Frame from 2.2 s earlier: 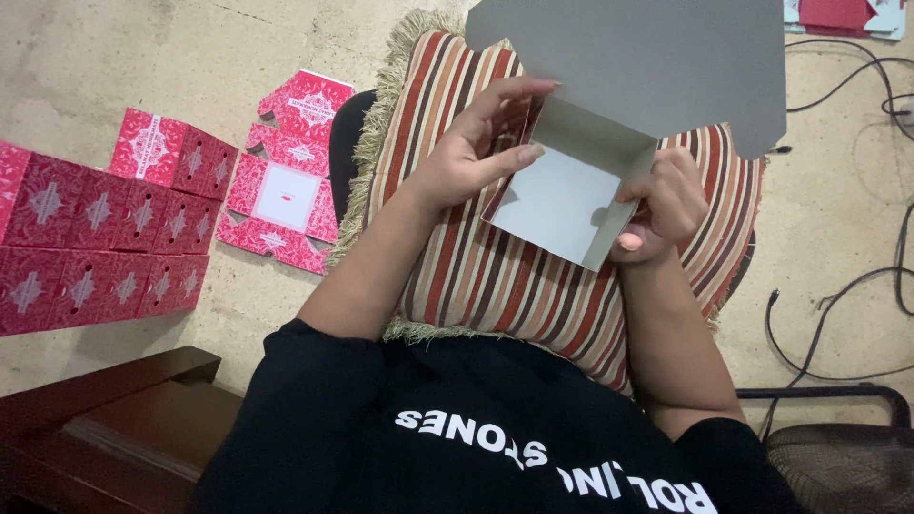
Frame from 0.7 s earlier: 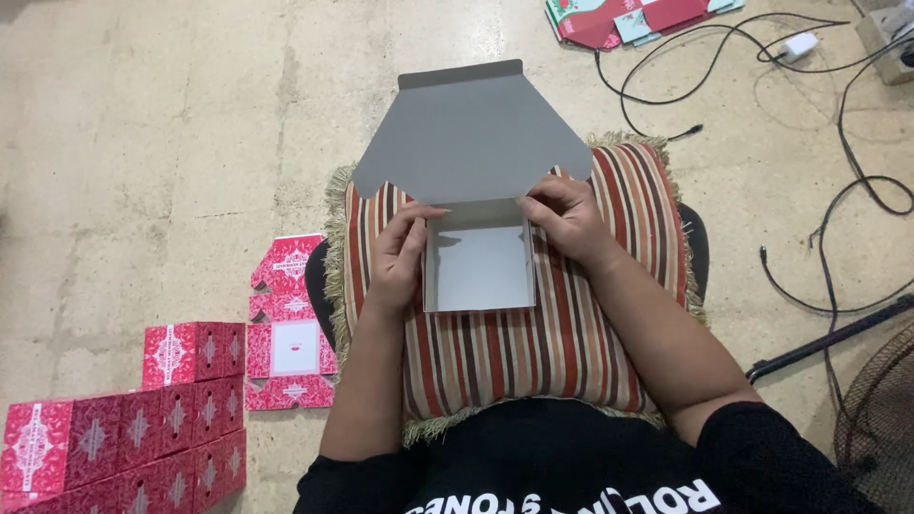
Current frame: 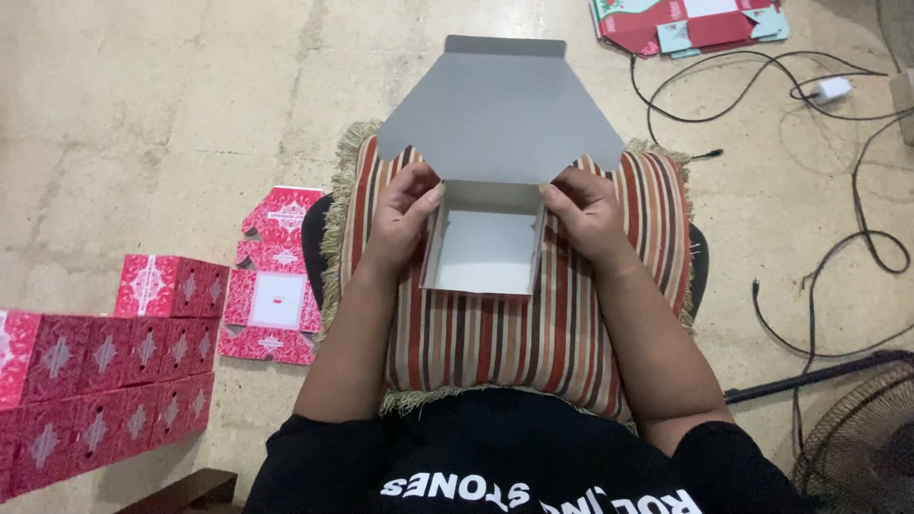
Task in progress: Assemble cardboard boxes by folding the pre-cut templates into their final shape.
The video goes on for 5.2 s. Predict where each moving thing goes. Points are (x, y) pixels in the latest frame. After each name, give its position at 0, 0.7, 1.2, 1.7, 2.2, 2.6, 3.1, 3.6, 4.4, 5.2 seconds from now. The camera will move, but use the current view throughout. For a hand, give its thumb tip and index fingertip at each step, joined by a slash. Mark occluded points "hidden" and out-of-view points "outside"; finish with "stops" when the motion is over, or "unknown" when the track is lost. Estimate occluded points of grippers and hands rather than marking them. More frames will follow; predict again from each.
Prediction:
pink patterned cardboard box: (488, 203) (476, 214) (477, 225) (498, 230) (496, 193) (500, 179) (487, 185) (490, 191) (529, 185) (529, 211)
left hand: (433, 190)/(439, 178) (424, 204)/(422, 180) (422, 189)/(437, 188) (442, 199)/(439, 143) (401, 286)/(448, 156) (458, 238)/(413, 138) (440, 233)/(430, 162) (429, 230)/(447, 186) (393, 213)/(416, 140) (464, 222)/(436, 197)
right hand: (543, 186)/(546, 201) (529, 191)/(540, 202) (528, 234)/(550, 166) (558, 297)/(565, 154) (552, 295)/(543, 161) (497, 267)/(559, 164) (597, 227)/(576, 169) (536, 228)/(558, 191) (562, 224)/(577, 138) (558, 241)/(551, 142)

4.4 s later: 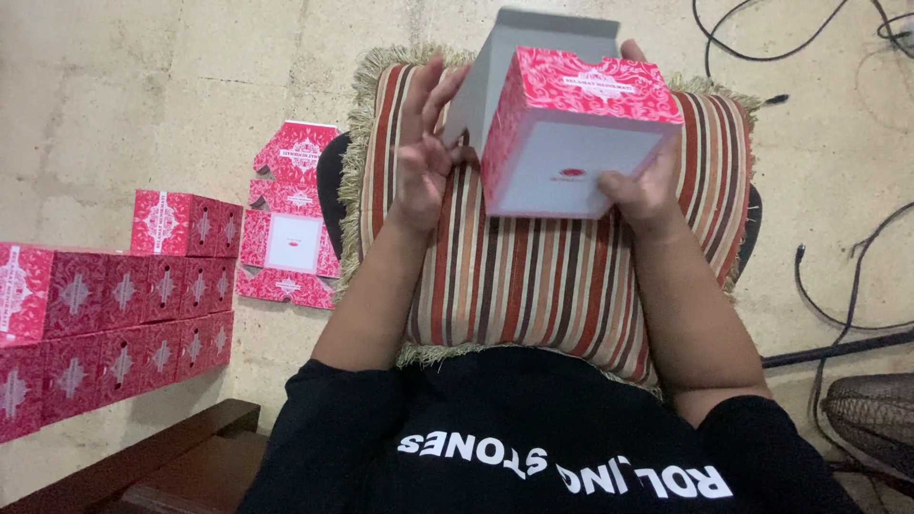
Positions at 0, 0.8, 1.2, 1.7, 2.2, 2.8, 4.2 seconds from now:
pink patterned cardboard box: (568, 126) (565, 158) (562, 156) (556, 148) (547, 163) (553, 192) (493, 219)
left hand: (404, 154)/(433, 64) (487, 169)/(455, 137) (490, 152)/(461, 124) (472, 188)/(477, 98) (500, 245)/(451, 102) (505, 261)/(483, 144) (462, 265)/(442, 173)
right hand: (603, 175)/(633, 67) (596, 196)/(598, 72) (589, 191)/(596, 76) (587, 190)/(596, 83) (572, 238)/(624, 114) (592, 269)/(625, 129) (567, 267)/(641, 192)

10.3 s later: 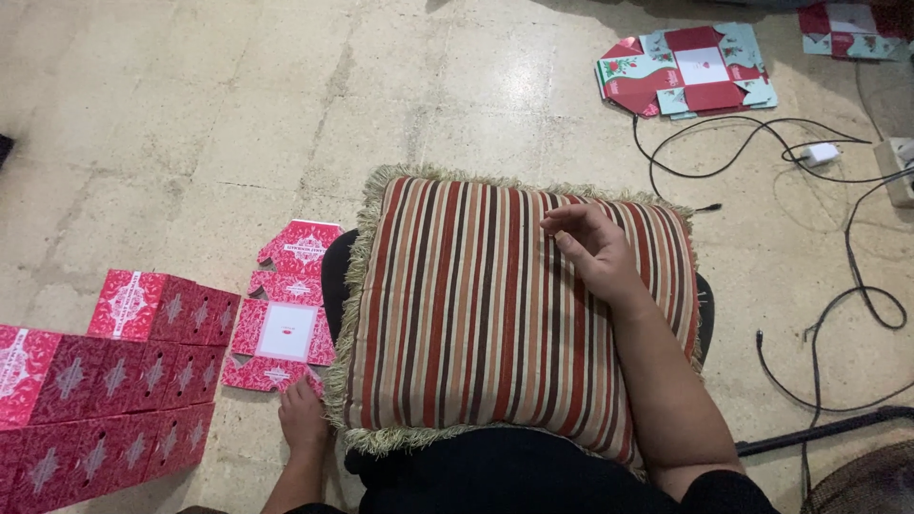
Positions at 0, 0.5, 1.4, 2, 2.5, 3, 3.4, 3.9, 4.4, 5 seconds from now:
left hand: (308, 393)/(303, 375) (319, 393)/(314, 398) (320, 420)/(306, 390) (321, 413)/(304, 390) (322, 409)/(267, 387) (323, 409)/(265, 382) (326, 400)/(270, 381) (315, 407)/(272, 380) (319, 408)/(268, 383) (318, 403)/(280, 387)

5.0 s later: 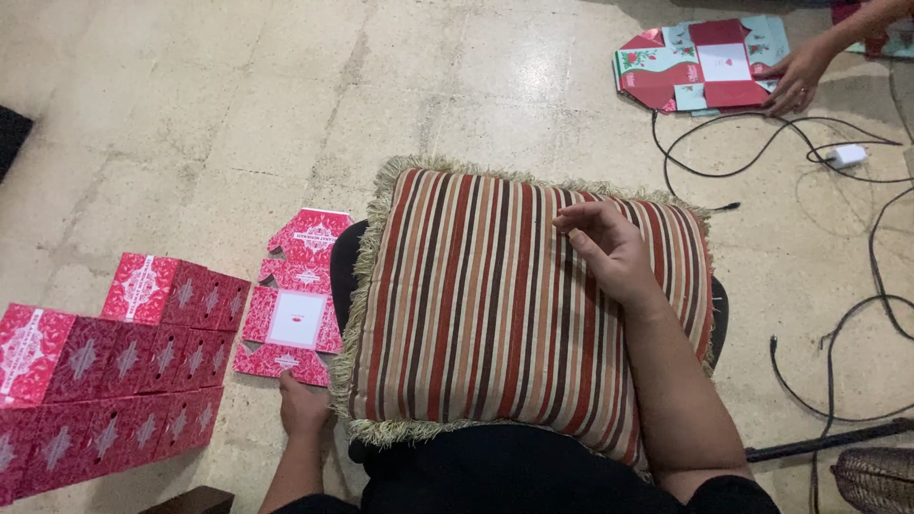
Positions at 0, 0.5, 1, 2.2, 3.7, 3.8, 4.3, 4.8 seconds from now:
left hand: (325, 387)/(287, 370) (319, 391)/(287, 369) (329, 395)/(290, 367) (324, 382)/(294, 365) (329, 379)/(295, 365) (329, 380)/(294, 364) (331, 381)/(294, 367) (315, 379)/(311, 369)

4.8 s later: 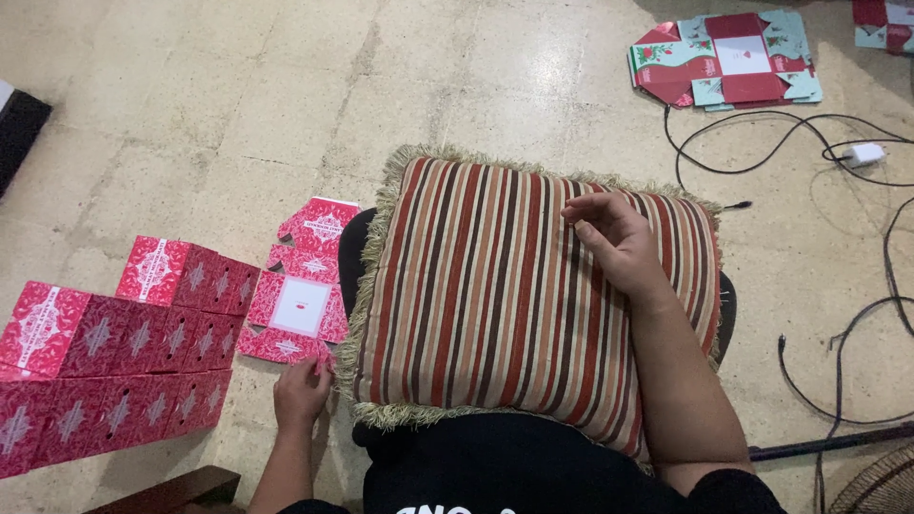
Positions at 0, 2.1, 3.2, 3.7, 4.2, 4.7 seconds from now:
flat pink box template: (303, 288) (599, 227) (587, 265) (596, 267) stops
left hand: (323, 369)/(319, 358) (386, 110)/(397, 110) (424, 235)/(462, 179) (562, 309)/(535, 236) (497, 214)/(459, 234) (483, 203)/(481, 238)
right hand: (581, 225)/(573, 203) (755, 289)/(775, 278) (517, 312)/(520, 244) (558, 318)/(548, 262) (503, 365)/(497, 297) (505, 386)/(494, 292)

